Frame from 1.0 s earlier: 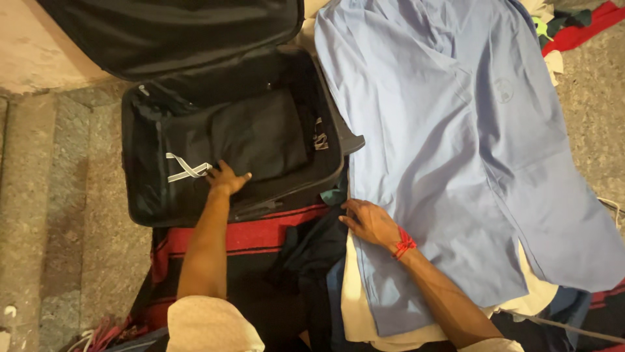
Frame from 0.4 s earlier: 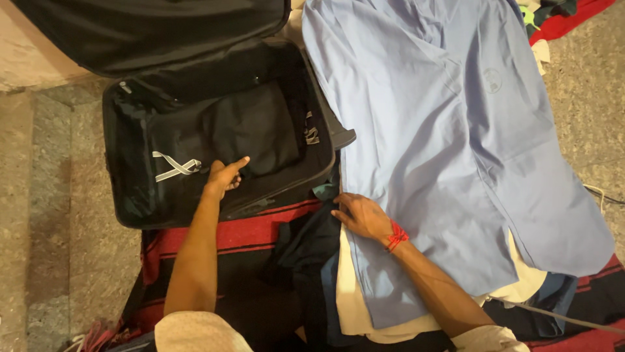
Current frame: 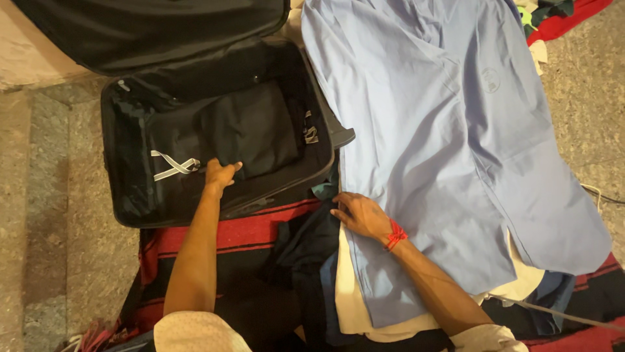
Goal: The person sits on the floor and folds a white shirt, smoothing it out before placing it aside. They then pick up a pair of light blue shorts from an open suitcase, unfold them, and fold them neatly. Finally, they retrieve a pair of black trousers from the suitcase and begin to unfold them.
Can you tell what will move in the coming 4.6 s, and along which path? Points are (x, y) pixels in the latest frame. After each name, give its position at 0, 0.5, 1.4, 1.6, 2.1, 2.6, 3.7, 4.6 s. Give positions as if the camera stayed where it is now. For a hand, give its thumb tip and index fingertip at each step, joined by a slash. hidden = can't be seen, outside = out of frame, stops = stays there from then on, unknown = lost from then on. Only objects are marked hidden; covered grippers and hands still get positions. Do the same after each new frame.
black trousers: (250, 130) (251, 129) (250, 129) (248, 128) (248, 125) (248, 126) (263, 140) (263, 136)
left hand: (240, 164)/(232, 163) (239, 155)/(231, 147) (240, 154)/(233, 140) (240, 155)/(232, 143) (241, 152)/(231, 143) (204, 95)/(188, 70) (255, 172)/(226, 139) (237, 138)/(234, 131)
right hand: (334, 212)/(337, 202) (334, 212)/(337, 201) (279, 164)/(282, 154) (264, 155)/(268, 149) (268, 152)/(273, 151) (272, 133)/(275, 133) (295, 126)/(312, 112) (285, 139)/(282, 130)

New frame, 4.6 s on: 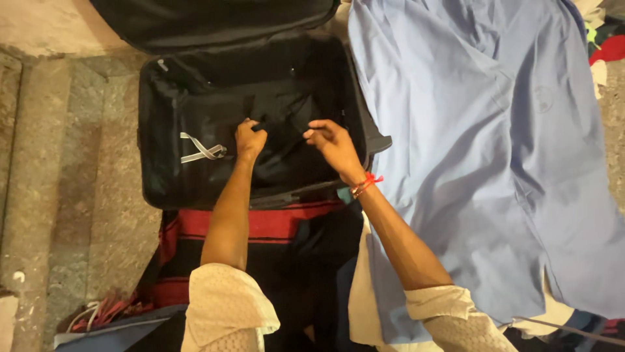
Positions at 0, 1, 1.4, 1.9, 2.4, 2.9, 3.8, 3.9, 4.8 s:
black trousers: (288, 127) (297, 123) (284, 140) (295, 134) (277, 120) (313, 110) (306, 122) (307, 123) (314, 121)
left hand: (263, 127)/(260, 120) (300, 162)/(313, 155) (263, 130)/(233, 122) (286, 116)/(277, 86) (260, 99)/(246, 91) (217, 144)/(175, 118) (125, 122)/(95, 102) (132, 115)/(111, 91) (213, 139)/(205, 130)
right hand: (313, 133)/(310, 124) (314, 134)/(324, 130) (304, 171)/(297, 162) (304, 179)/(296, 173) (303, 162)/(296, 138) (396, 100)/(389, 92) (393, 129)/(390, 121) stops

